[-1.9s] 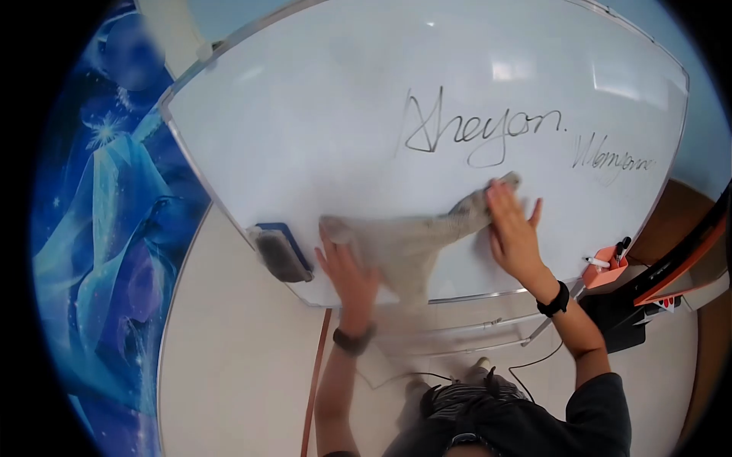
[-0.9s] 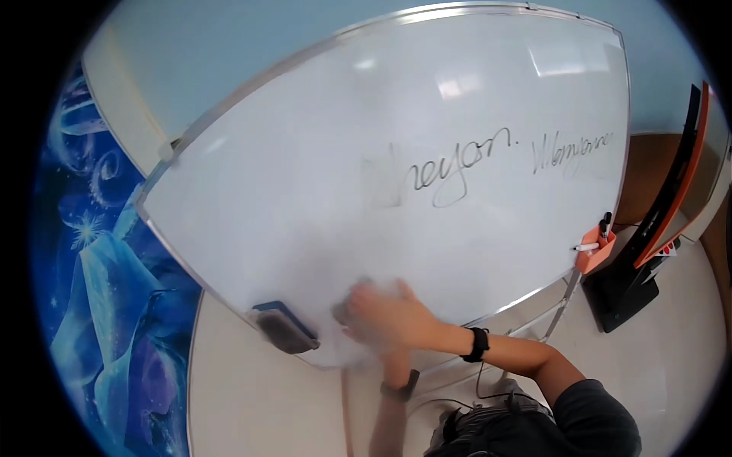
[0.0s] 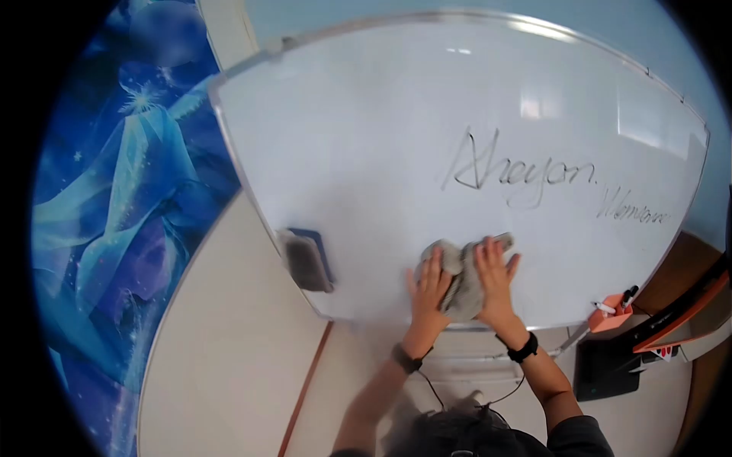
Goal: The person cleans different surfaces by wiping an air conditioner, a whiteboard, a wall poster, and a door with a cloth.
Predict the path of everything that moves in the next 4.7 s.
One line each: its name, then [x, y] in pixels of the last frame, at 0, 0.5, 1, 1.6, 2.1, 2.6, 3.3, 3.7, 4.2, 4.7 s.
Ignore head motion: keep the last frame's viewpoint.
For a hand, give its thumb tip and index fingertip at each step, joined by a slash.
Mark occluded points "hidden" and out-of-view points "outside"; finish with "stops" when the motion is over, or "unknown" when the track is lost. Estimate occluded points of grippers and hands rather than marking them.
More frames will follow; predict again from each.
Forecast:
gray cleaning cloth: [463, 274] [365, 289] [492, 299] [467, 219] [384, 307] [537, 294] [611, 265] [603, 224] [509, 196] [428, 192]
left hand: [461, 288]/[450, 263] [394, 299]/[370, 274] [480, 309]/[482, 284] [454, 252]/[418, 229] [400, 320]/[383, 302] [535, 296]/[536, 265] [247, 212]/[225, 202] [245, 194]/[259, 190] stops
right hand: [465, 288]/[478, 247] [390, 303]/[364, 267] [513, 307]/[506, 273] [485, 199]/[495, 148] [381, 293]/[367, 267] [528, 332]/[557, 283] [628, 261]/[647, 256] [607, 214]/[633, 200] [489, 214]/[483, 176] [400, 201]/[388, 166]

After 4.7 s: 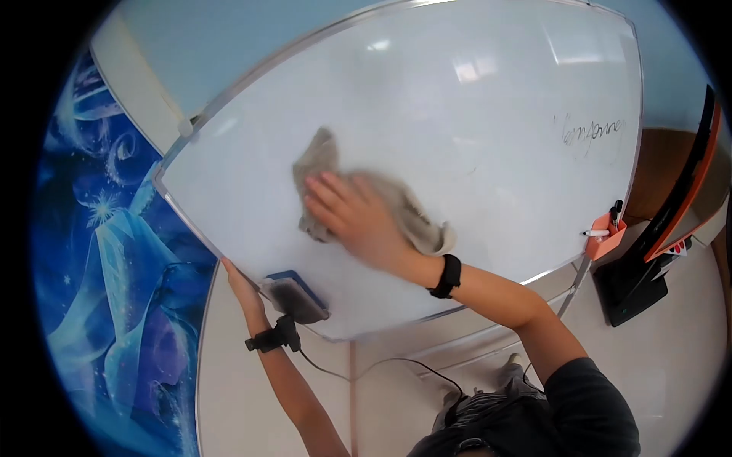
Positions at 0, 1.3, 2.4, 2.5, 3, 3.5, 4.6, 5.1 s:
gray cleaning cloth: [364, 200] [500, 199] [618, 155] [604, 146] [526, 164] [582, 151] [604, 176] [520, 171]
left hand: [221, 259]/[232, 248] [437, 254]/[415, 218] [609, 209]/[613, 170] [595, 201]/[598, 164] [533, 217]/[506, 195] [579, 206]/[576, 176] [589, 199]/[597, 173] [505, 218]/[501, 193]
right hand: [343, 218]/[319, 192] [473, 220]/[462, 205] [605, 171]/[613, 140] [591, 164]/[594, 129] [515, 196]/[508, 154] [581, 179]/[577, 141] [613, 152]/[630, 132] [512, 169]/[527, 114]

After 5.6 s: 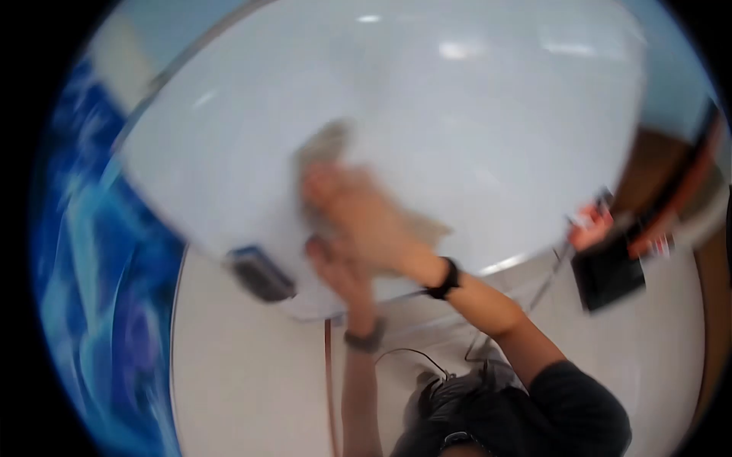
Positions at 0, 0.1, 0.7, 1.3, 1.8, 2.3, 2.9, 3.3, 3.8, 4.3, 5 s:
gray cleaning cloth: [349, 200] [313, 251] [409, 239] [487, 239] [487, 232] [457, 232] [371, 261] [377, 258] [453, 227] [499, 215] [578, 131]
white uncapped marker: [581, 222] [581, 222] [581, 222] [581, 222] [561, 202] [574, 181] [514, 186] [524, 199] [587, 198] [603, 186] [583, 185]
left hand: [351, 257]/[330, 240] [337, 289]/[307, 277] [430, 256]/[400, 242] [465, 222]/[442, 213] [463, 222]/[463, 215] [436, 223]/[429, 212] [364, 252]/[335, 244] [370, 246]/[345, 241] [453, 219]/[420, 212] [477, 200]/[476, 196] [575, 142]/[587, 118]
right hand: [334, 239]/[312, 184] [301, 280]/[276, 246] [438, 273]/[427, 233] [674, 212]/[670, 203] [563, 207]/[566, 194] [577, 179]/[579, 170] [507, 177]/[500, 169] [513, 189]/[507, 185] [578, 189]/[574, 182] [601, 193]/[597, 179] [580, 206]/[578, 196]

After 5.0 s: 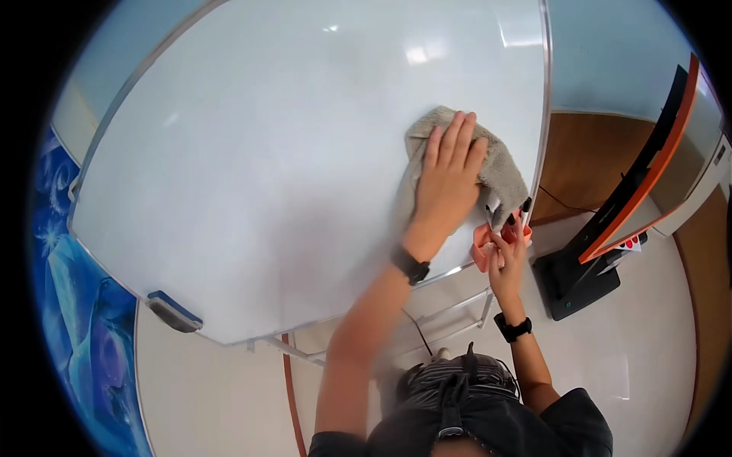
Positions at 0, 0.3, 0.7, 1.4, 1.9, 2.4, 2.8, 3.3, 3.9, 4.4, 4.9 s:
gray cleaning cloth: [469, 160] [423, 150] [263, 213] [215, 324] [232, 292] [241, 368] [163, 413] outside hidden [118, 417] [129, 454]
white uncapped marker: [494, 225] [482, 240] [478, 242] [414, 279] [414, 279] hidden hidden hidden hidden hidden hidden
left hand: [467, 174]/[482, 141] [408, 153]/[416, 112] [253, 200]/[214, 184] [223, 318]/[205, 316] [215, 317]/[194, 300] [241, 388]/[228, 375] [168, 429]/[150, 423] unknown
right hand: [497, 248]/[494, 236] [493, 253]/[489, 241] [467, 261]/[468, 246] [232, 343]/[214, 317] [258, 296]/[264, 275] [246, 374]/[249, 362] [168, 411]/[163, 396] unknown

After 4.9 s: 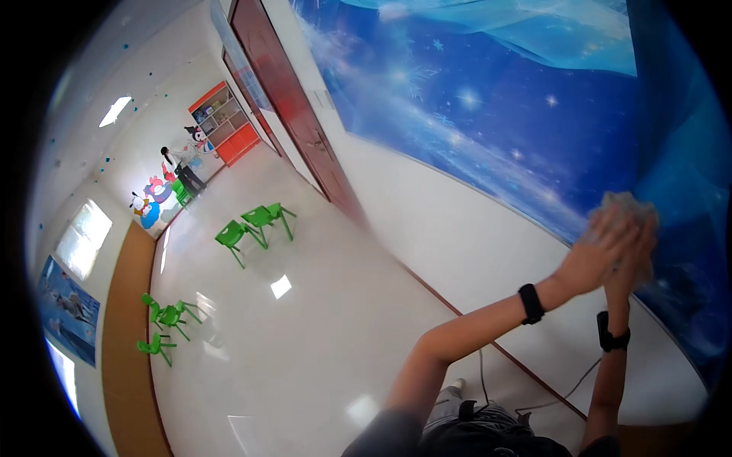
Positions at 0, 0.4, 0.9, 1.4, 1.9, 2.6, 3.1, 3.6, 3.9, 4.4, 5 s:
gray cleaning cloth: [626, 228] [513, 195] [553, 239] [674, 311] hidden [628, 116] [496, 119] [486, 170] [482, 173] [398, 143] [360, 138]
left hand: [614, 266]/[633, 227] [500, 213]/[482, 174] [542, 260]/[538, 223] [659, 331]/[676, 324] unknown
right hand: [611, 235]/[632, 214] [502, 199]/[490, 174] [550, 248]/[543, 224] [667, 345]/[691, 319] unknown

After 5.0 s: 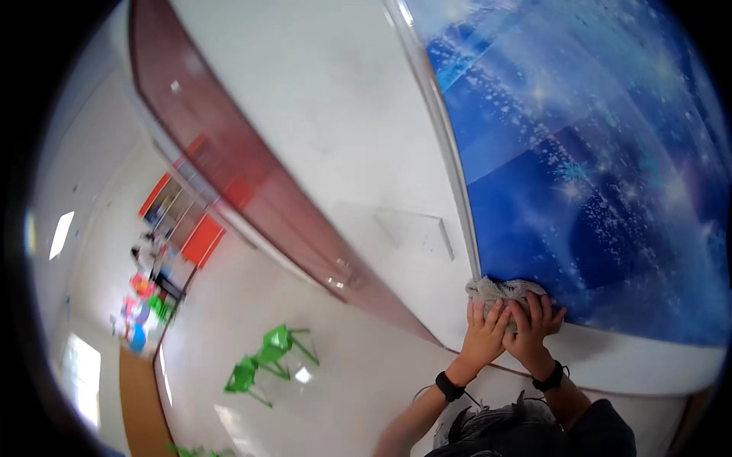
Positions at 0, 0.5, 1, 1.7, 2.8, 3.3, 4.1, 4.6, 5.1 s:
gray cleaning cloth: [507, 299] [571, 295] [717, 299] hidden [557, 307] [362, 297] [337, 276] [327, 269] [262, 235]
left hand: [509, 328]/[508, 305] [561, 340]/[570, 299] [695, 342]/[721, 312] unknown
right hand: [509, 317]/[506, 301] [574, 317]/[574, 296] [710, 319]/[727, 301] unknown

